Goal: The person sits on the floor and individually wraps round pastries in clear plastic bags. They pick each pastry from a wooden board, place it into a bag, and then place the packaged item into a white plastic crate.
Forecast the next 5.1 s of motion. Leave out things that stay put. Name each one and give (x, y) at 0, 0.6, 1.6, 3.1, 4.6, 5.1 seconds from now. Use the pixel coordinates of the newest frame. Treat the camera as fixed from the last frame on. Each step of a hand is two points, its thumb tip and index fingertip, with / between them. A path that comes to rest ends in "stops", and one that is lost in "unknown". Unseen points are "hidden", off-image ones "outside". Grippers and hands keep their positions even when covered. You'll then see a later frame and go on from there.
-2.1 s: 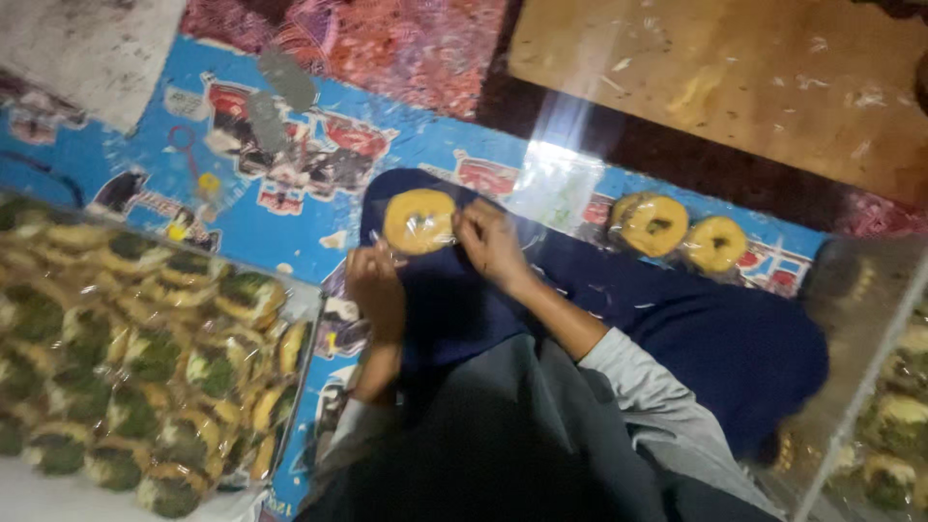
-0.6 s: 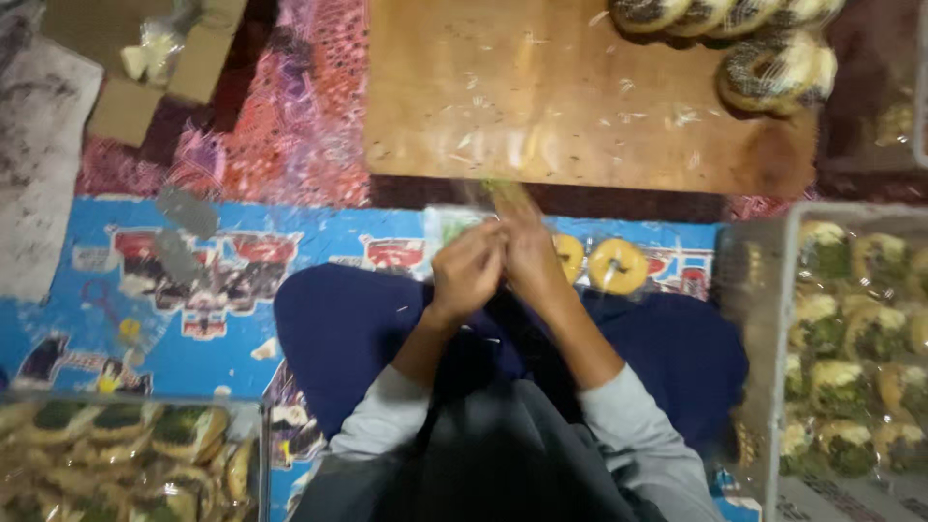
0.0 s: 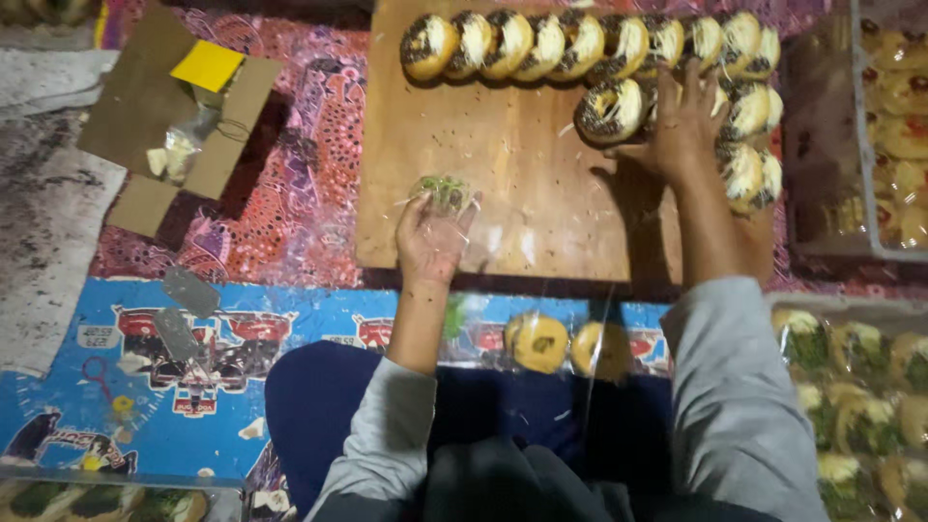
ring pastry with chocolate and cheese: (610, 112) (457, 233) (287, 482) (267, 429) (530, 352) (530, 352)
clear plastic bag with green print: (444, 206) (456, 220) (321, 442) (282, 419) (530, 352) (530, 352)
left hand: (423, 195)/(429, 184) (382, 218)/(417, 184) (292, 408)/(311, 398) (270, 450)/(276, 460) (401, 320)/(391, 307) (438, 322)/(443, 317)
right hand: (605, 158)/(646, 94) (473, 274)/(499, 216) (343, 419)/(347, 407) (339, 390)/(352, 397) (476, 329)/(487, 324) (469, 309)/(479, 283)

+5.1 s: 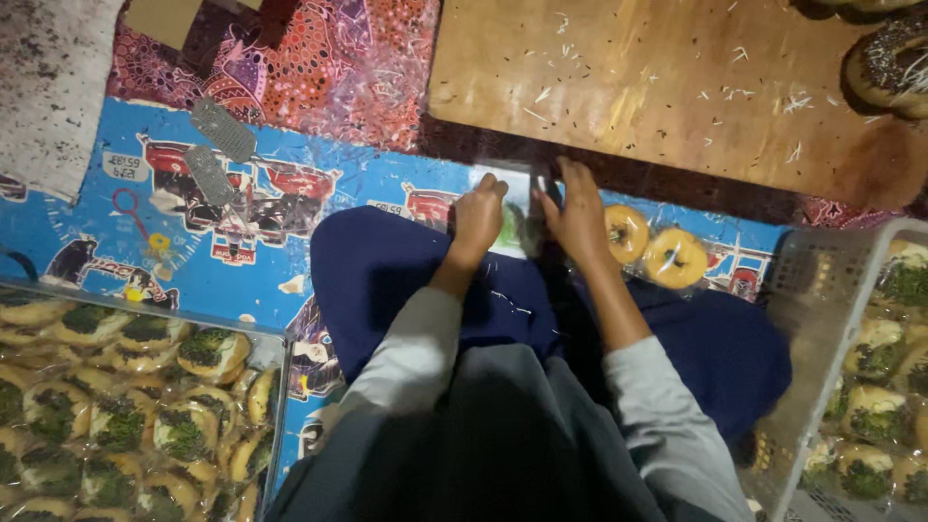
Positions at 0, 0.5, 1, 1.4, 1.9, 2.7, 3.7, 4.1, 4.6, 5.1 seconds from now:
ring pastry with chocolate and cheese: hidden hidden outside outside (726, 164) (587, 200) (446, 296) (346, 395) (347, 393) (389, 354)
clear plastic bag with green print: (506, 212) (523, 213) (604, 172) (578, 98) (552, 98) (545, 134) (466, 251) (382, 338) (385, 337) (408, 321)
left hand: (496, 202)/(503, 198) (493, 171)/(482, 148) (570, 125)/(565, 107) (546, 68)/(554, 55) (517, 66)/(534, 60) (480, 105)/(519, 71) (479, 300)/(481, 283) (346, 306)/(358, 293) (338, 337)/(350, 320) (355, 319)/(362, 296)
right hand: (544, 192)/(561, 162) (533, 205)/(541, 176) (584, 202)/(589, 158) (827, 37)/outside (667, 197)/(715, 119) (563, 210)/(626, 153) (488, 267)/(492, 214) (385, 330)/(386, 322) (427, 283)/(418, 242) (427, 282)/(409, 279)

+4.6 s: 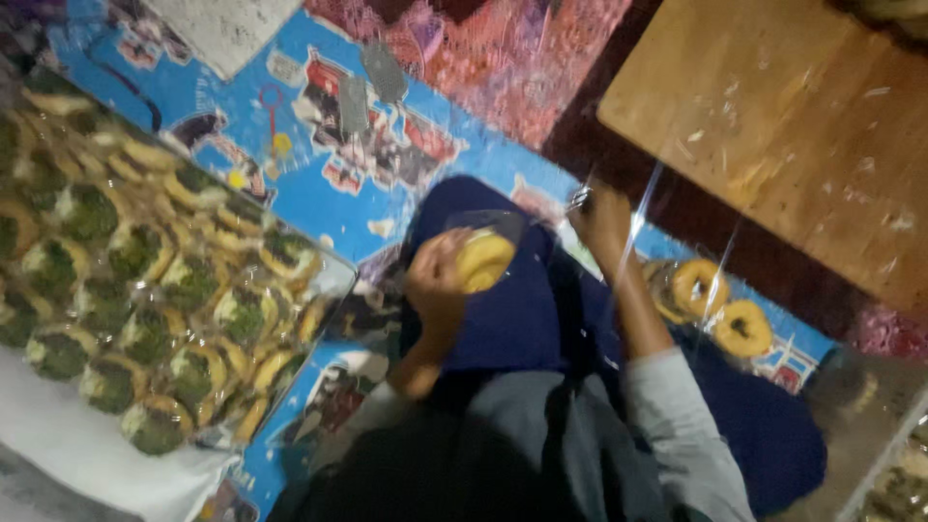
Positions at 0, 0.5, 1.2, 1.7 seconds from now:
ring pastry with chocolate and cheese: (483, 260) (497, 259) (507, 216) (839, 312)
clear plastic bag with green print: (486, 252) (493, 257) (486, 220) (816, 312)
left hand: (446, 237)/(459, 226) (452, 235)/(462, 219) (450, 226)/(450, 236) (638, 193)/(643, 169)
right hand: (535, 221)/(537, 184) (525, 226)/(503, 222) (515, 208)/(521, 222) (839, 323)/(851, 313)

